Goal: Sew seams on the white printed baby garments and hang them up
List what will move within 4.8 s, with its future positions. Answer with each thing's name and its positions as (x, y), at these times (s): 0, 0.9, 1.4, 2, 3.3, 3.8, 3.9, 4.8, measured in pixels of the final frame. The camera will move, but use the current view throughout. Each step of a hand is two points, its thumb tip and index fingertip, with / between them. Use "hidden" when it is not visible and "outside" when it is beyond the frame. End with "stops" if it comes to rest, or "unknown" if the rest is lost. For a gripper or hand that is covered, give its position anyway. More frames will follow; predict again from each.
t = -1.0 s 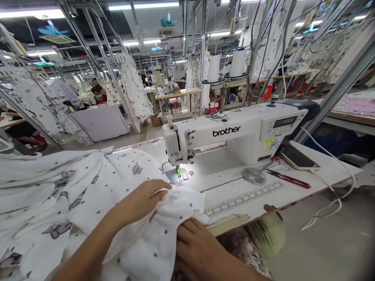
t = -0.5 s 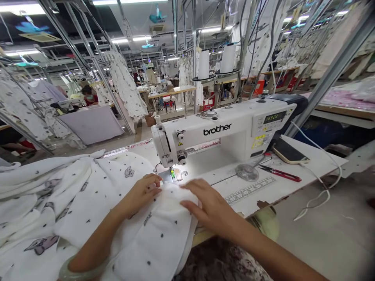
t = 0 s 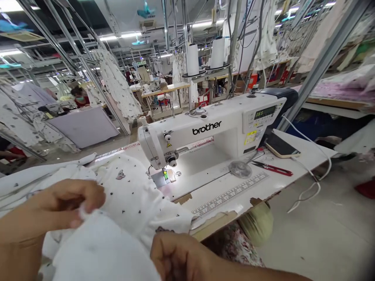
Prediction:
white printed baby garment: (97, 211) (88, 206) (70, 212) (66, 219) (73, 217) (89, 198) (98, 197) (99, 193)
right hand: outside/(155, 274) (155, 211)/(159, 186) (158, 211)/(155, 208) (161, 214)/(160, 216) (169, 218)/(163, 216) (169, 221)/(176, 228) (172, 208)/(173, 212) (168, 200)/(169, 204)

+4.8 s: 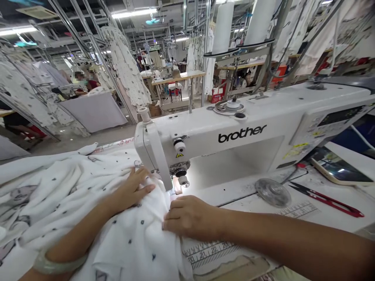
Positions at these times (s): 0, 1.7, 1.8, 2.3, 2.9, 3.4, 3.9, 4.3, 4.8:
white printed baby garment: (79, 207) (85, 203) (86, 203) (91, 196) (90, 201) (79, 211) (93, 204) (96, 205) (97, 201)
left hand: (152, 183)/(149, 183) (166, 181)/(160, 185) (164, 179)/(158, 186) (162, 179)/(157, 186) (159, 190)/(161, 186) (158, 233)/(168, 203) (164, 202)/(173, 198) (158, 186)/(154, 197) (160, 205)/(170, 203)
right hand: (168, 223)/(169, 227) (176, 203)/(176, 206) (175, 203)/(175, 206) (176, 205)/(174, 207) (185, 222)/(181, 216) (175, 218)/(183, 220) (178, 186)/(188, 195) (179, 210)/(176, 205) (180, 209)/(180, 206)

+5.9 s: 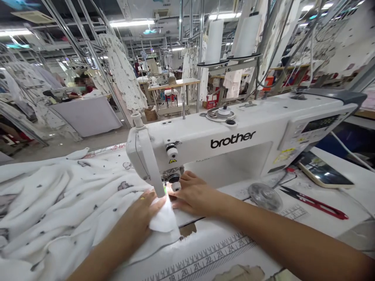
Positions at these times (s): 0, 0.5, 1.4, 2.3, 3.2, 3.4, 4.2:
white printed baby garment: (73, 211) (75, 209) (71, 212) (65, 217) (61, 215) stops
left hand: (147, 212)/(167, 198) (159, 223)/(175, 209) (159, 215)/(169, 216) (158, 213)/(168, 208) (151, 205)/(165, 196) (152, 203)/(165, 193) (150, 201)/(164, 192)
right hand: (172, 206)/(172, 198) (177, 233)/(184, 226) (175, 225)/(179, 222) (171, 211)/(167, 207) (170, 208)/(173, 205) (170, 208)/(171, 201) (169, 210)/(170, 196)

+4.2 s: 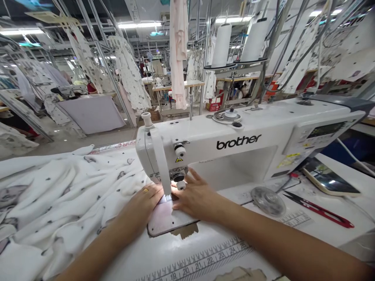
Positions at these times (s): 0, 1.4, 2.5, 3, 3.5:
left hand: (153, 199)/(167, 192) (150, 230)/(162, 216) unknown

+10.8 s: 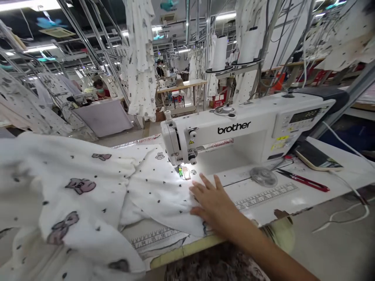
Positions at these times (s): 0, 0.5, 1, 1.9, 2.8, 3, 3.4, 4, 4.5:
white printed baby garment: (97, 199) (113, 202) (109, 204) (132, 197) (125, 190) (121, 189) (119, 193) (118, 195) (126, 190)
right hand: (191, 210)/(186, 192) (171, 229)/(166, 230) (210, 228)/(196, 215) (194, 238)/(175, 238) (188, 199)/(191, 185) (177, 198)/(186, 203) (182, 206)/(184, 205) (188, 210)/(183, 190) (188, 211)/(182, 206)

